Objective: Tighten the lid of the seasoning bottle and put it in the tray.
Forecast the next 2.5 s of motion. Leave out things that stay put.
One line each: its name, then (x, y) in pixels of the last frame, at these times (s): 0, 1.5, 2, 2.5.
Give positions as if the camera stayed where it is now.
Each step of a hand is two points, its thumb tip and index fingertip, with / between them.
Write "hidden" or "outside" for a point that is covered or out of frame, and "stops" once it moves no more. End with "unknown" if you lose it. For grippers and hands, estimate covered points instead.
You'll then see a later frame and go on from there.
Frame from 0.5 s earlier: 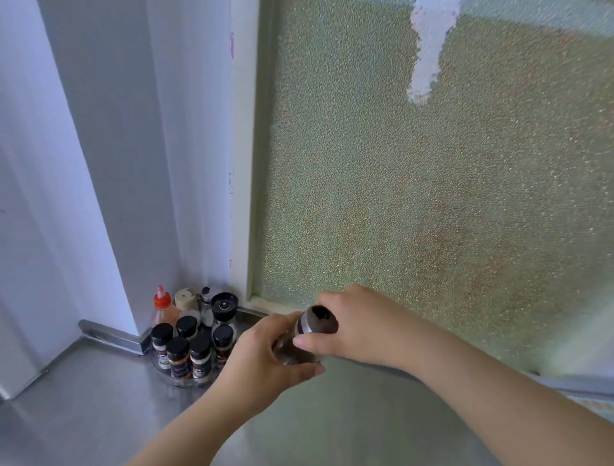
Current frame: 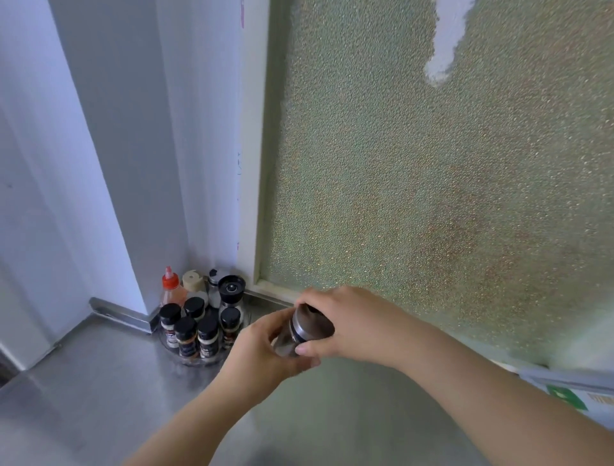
glass seasoning bottle with metal lid: (301, 331) (210, 286) (203, 302) (201, 310)
left hand: (319, 366)/(314, 320) (192, 305)/(190, 305) (184, 304)/(189, 298) (179, 304)/(189, 295)
right hand: (294, 350)/(292, 304) (208, 294)/(212, 263) (204, 310)/(207, 293) (200, 317)/(211, 298)

